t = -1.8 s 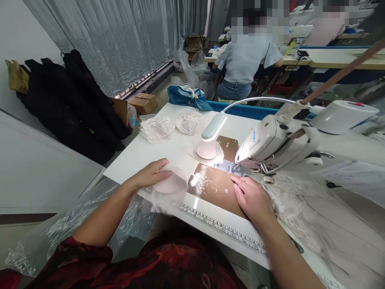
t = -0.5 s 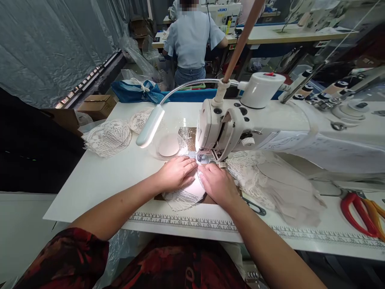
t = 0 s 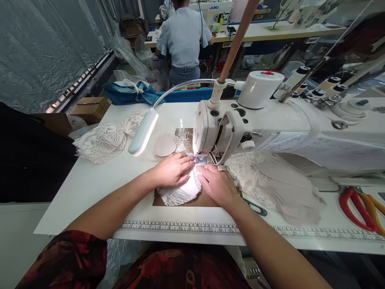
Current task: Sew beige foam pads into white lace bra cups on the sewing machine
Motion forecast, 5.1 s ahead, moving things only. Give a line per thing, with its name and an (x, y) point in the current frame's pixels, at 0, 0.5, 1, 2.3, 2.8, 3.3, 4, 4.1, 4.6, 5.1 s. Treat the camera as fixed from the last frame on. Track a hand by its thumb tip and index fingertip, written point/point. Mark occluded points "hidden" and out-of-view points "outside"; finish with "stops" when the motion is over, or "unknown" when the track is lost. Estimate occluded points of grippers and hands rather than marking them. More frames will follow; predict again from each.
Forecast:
white lace bra cup with beige pad: (182, 189) (183, 185) (184, 184) (183, 175) (183, 169) (182, 163) stops
left hand: (189, 175)/(195, 163) (192, 186)/(196, 175) (192, 182)/(195, 173) (190, 173)/(198, 167) (189, 172)/(198, 166) (190, 170)/(194, 162) (187, 177)/(195, 173) (187, 177)/(196, 172) (188, 174)/(192, 174) (191, 176)/(197, 171)
right hand: (203, 174)/(196, 169) (209, 174)/(199, 167) (208, 176)/(197, 174) (206, 174)/(197, 169) (206, 174)/(196, 172) (206, 173)/(195, 167) (207, 177)/(196, 171) (207, 177)/(196, 172) (207, 180)/(195, 176) (209, 179)/(197, 176)

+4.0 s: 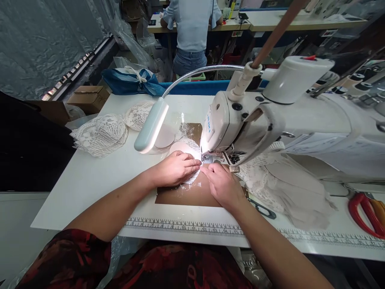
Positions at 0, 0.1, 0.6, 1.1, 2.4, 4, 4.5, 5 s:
white lace bra cup with beige pad: (185, 157) (185, 156) (185, 157) (186, 159) (184, 155) (192, 172) (191, 173) (188, 167)
left hand: (192, 174)/(200, 171) (192, 174)/(201, 170) (193, 172)/(197, 171) (197, 174)/(202, 169) (195, 175)/(202, 167) (196, 173)/(192, 169) (197, 179)/(200, 172) (196, 174)/(201, 168)
right hand: (213, 176)/(201, 169) (213, 175)/(201, 169) (213, 179)/(199, 174) (215, 178)/(202, 174) (212, 180)/(201, 177) (216, 176)/(207, 172) (216, 186)/(206, 185) (213, 183)/(205, 180)

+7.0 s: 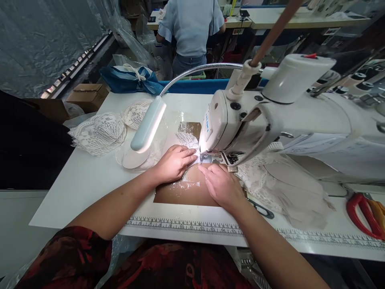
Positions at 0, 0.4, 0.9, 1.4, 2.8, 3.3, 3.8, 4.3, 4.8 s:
white lace bra cup with beige pad: (182, 146) (174, 148) (190, 194) (185, 195) (185, 217) (188, 205) (187, 209) stops
small black thread snips: (261, 210) (250, 203) (238, 196) (239, 193) (198, 189) (206, 183) (206, 183) (203, 186) (203, 185)
left hand: (189, 163)/(198, 158) (191, 165)/(192, 155) (189, 216)/(195, 217) (186, 182)/(191, 165) (194, 197)/(196, 194) (177, 182)/(183, 173) (197, 191)/(196, 186) (197, 192)/(197, 191) (197, 193)/(196, 192)
right hand: (208, 175)/(199, 166) (219, 186)/(209, 175) (252, 207)/(238, 193) (255, 208)/(237, 192) (192, 191)/(191, 179) (198, 185)/(199, 188) (198, 186)/(200, 189) (203, 191)/(198, 183) (200, 189)/(197, 185)

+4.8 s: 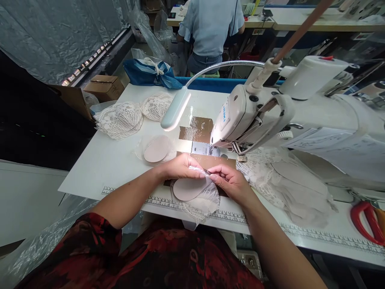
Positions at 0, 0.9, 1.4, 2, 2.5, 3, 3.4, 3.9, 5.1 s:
white lace bra cup with beige pad: (194, 193) (201, 197) (196, 205) (197, 206) (196, 204) (212, 209) stops
white lace bra cup with beige pad: (156, 149) (156, 149) (156, 149) (156, 149) (156, 149) (170, 176) (175, 178) (175, 186) (181, 185)
small black thread snips: (212, 173) (218, 173) (218, 178) (207, 176) (219, 176) (222, 178) (204, 164) (207, 165) (209, 163)
left hand: (206, 177)/(204, 178) (182, 161)/(186, 157) (197, 176)/(194, 177) (202, 178)/(203, 179) (191, 162)/(185, 165) (186, 155)/(184, 156) (191, 165)/(193, 154) (196, 171)/(196, 171) (184, 178)/(188, 172)
right hand: (209, 175)/(206, 173) (210, 175)/(210, 176) (209, 183)/(210, 184) (206, 179)/(201, 175) (207, 178)/(205, 167) (215, 179)/(210, 177) (195, 166)/(194, 168) (206, 163)/(199, 158) (199, 167)/(200, 171)

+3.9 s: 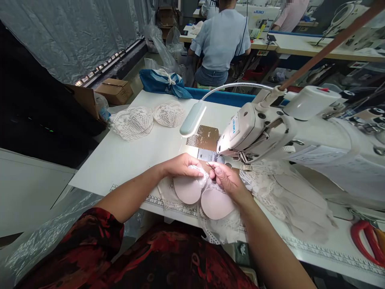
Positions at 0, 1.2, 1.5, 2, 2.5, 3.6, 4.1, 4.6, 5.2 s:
small black thread snips: (214, 172) (215, 170) (211, 167) (214, 169) (206, 171) (205, 174) (204, 169) (203, 172) (205, 168)
left hand: (204, 176)/(202, 176) (191, 182)/(194, 177) (190, 171)/(191, 169) (202, 174)/(200, 175) (204, 173)/(203, 173) (203, 179)/(202, 179) (201, 175)/(200, 176) (203, 178)/(188, 177) (203, 180)/(199, 180)
right hand: (212, 170)/(205, 164) (205, 173)/(205, 177) (205, 170)/(202, 172) (207, 170)/(205, 167) (206, 174)/(203, 170) (201, 176)/(201, 170) (205, 173)/(201, 170) (203, 176)/(201, 174) (205, 171)/(205, 171)

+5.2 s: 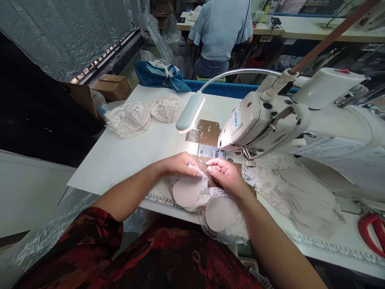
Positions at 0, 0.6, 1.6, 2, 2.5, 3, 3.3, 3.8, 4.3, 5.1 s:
white lace bra cup with beige pad: (223, 217) (223, 217) (223, 217) (217, 198) (161, 111) (166, 111) stops
white lace bra cup with beige pad: (189, 190) (190, 189) (188, 189) (179, 191) (124, 114) (127, 118) stops
small black thread snips: (206, 165) (213, 173) (231, 181) (243, 190) (175, 123) (198, 177) (214, 189) (246, 211) (251, 215) (264, 225)
bunch of lace cup pieces: hidden hidden hidden hidden hidden hidden hidden (316, 197) (281, 208) (186, 210)
left hand: (203, 177)/(199, 177) (197, 176)/(196, 174) (197, 173)/(198, 173) (181, 184)/(180, 183) (114, 103)/(123, 90) (166, 153)/(169, 141) (288, 226)/(301, 216) (319, 192)/(321, 180) (347, 236)/(356, 229) (184, 172)/(188, 181)
right hand: (206, 168)/(205, 167) (203, 174)/(207, 178) (219, 184)/(220, 177) (229, 189)/(228, 194) (169, 121)/(165, 108) (202, 182)/(190, 175) (239, 208)/(227, 195) (245, 212)/(238, 202) (239, 205)/(234, 195) (199, 205)/(198, 204)

